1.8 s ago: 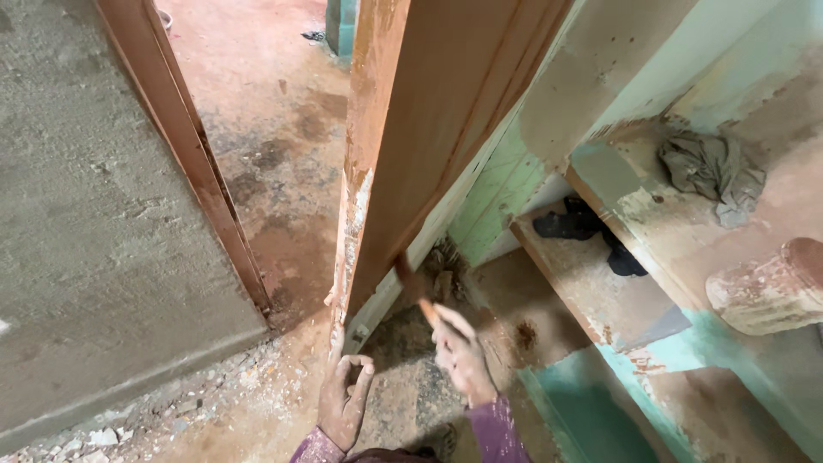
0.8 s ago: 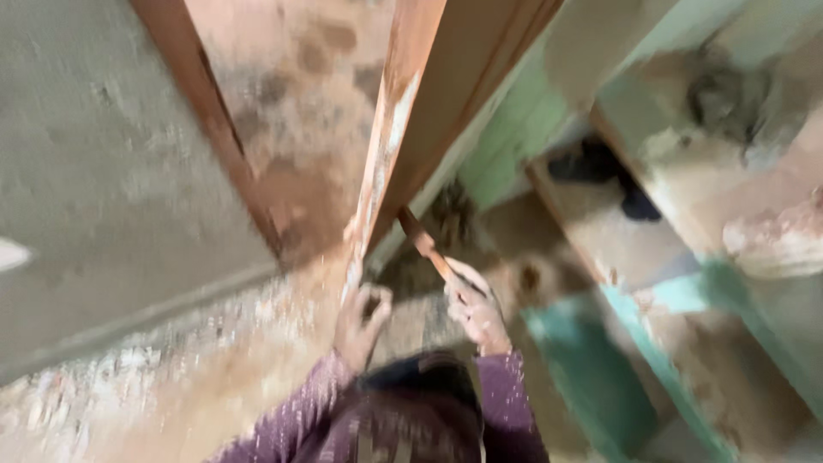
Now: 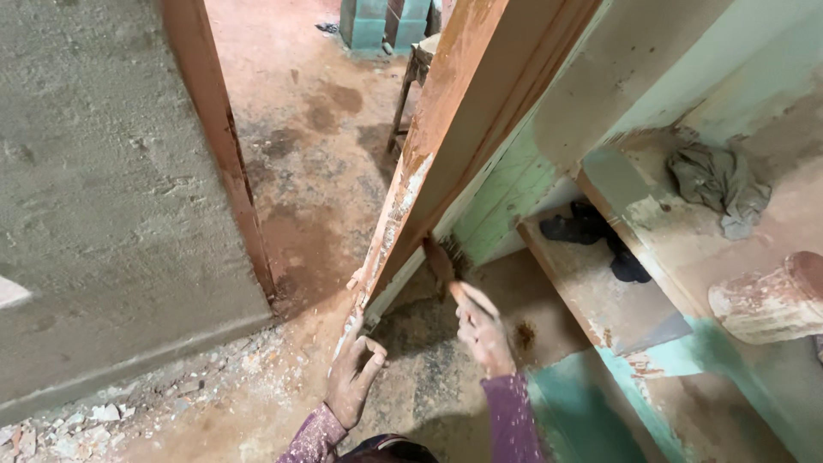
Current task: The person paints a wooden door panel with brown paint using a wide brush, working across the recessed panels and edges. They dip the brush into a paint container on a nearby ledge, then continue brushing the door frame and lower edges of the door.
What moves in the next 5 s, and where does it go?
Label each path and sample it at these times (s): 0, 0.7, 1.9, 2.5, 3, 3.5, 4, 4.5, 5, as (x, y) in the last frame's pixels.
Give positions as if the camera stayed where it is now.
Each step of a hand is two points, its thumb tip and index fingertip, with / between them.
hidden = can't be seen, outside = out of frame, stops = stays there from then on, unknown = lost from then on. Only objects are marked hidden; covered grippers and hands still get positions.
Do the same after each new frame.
wide paintbrush with orange handle: (449, 277) (457, 276) (423, 322) (447, 276) (416, 330) (447, 275) (421, 328) (436, 296) (427, 312)
left hand: (381, 354)/(375, 337) (375, 349)/(379, 357) (376, 355)/(376, 340) (376, 353)/(380, 342) (377, 357)/(368, 319) (378, 352)/(381, 348) (377, 351)/(380, 354) (376, 351)/(381, 338) (375, 348)/(377, 356)
right hand: (463, 298)/(457, 284) (477, 297)/(468, 278) (454, 338)/(438, 322) (469, 307)/(464, 292) (454, 354)/(441, 338) (471, 309)/(465, 293) (456, 360)/(450, 339) (463, 341)/(466, 317) (456, 349)/(456, 328)

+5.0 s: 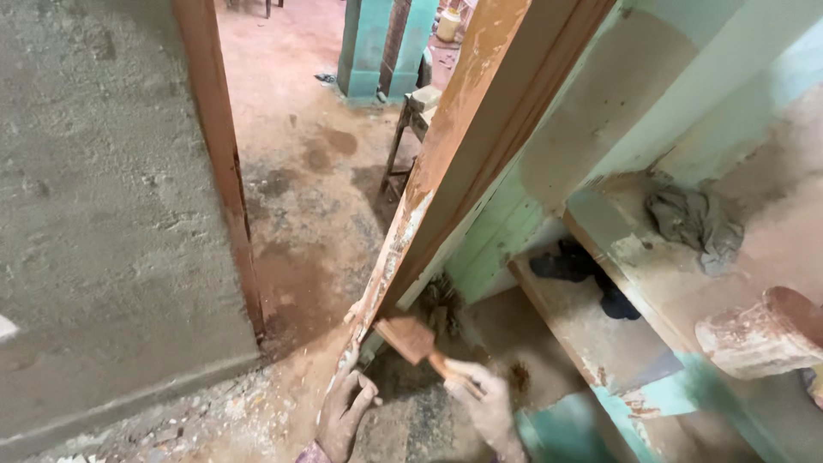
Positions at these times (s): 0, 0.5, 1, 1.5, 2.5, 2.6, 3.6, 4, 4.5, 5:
wide paintbrush with orange handle: (422, 349) (413, 360) (441, 322) (411, 360) (446, 338) (449, 332) (454, 270) (440, 286) (457, 270) (432, 293)
wooden panel door, partly painted brown: (435, 225) (441, 222) (436, 222) (433, 222) (399, 258) (387, 259) (401, 232) stops
left hand: (371, 385)/(373, 394) (371, 387)/(372, 393) (369, 389)/(367, 373) (368, 391)/(371, 395) (374, 427)/(380, 418) (376, 425)/(383, 418) (457, 371)/(450, 360) (450, 375)/(445, 361) (446, 377)/(440, 364) (464, 372)/(458, 359)
right hand: (451, 387)/(451, 365) (439, 393)/(440, 372) (467, 367)/(467, 345) (442, 390)/(442, 371) (466, 372)/(461, 354) (471, 366)/(466, 349) (475, 303)/(466, 290) (457, 308)/(450, 296) (477, 293)/(469, 280) (456, 313)/(446, 303)

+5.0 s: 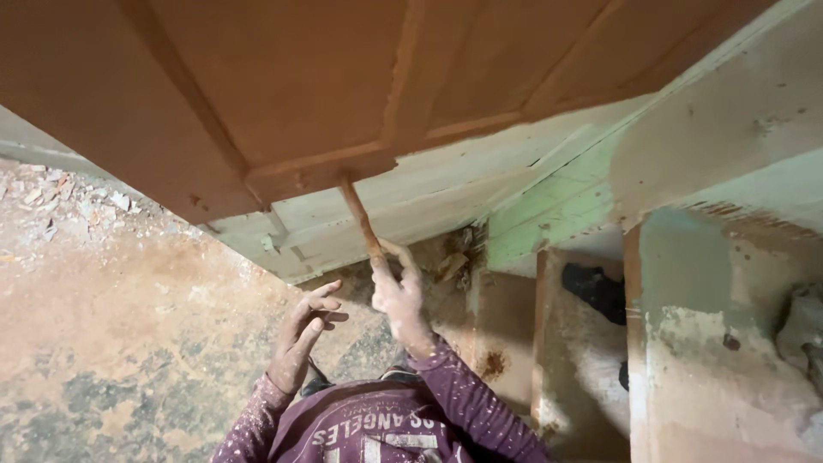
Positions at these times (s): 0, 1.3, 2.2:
wide paintbrush with orange handle: (363, 221) (314, 238) (383, 216)
left hand: (321, 322)/(335, 305) (302, 319)/(321, 307) (311, 219)/(327, 212)
right hand: (376, 259)/(376, 241) (340, 282)/(343, 259) (387, 253)/(391, 230)

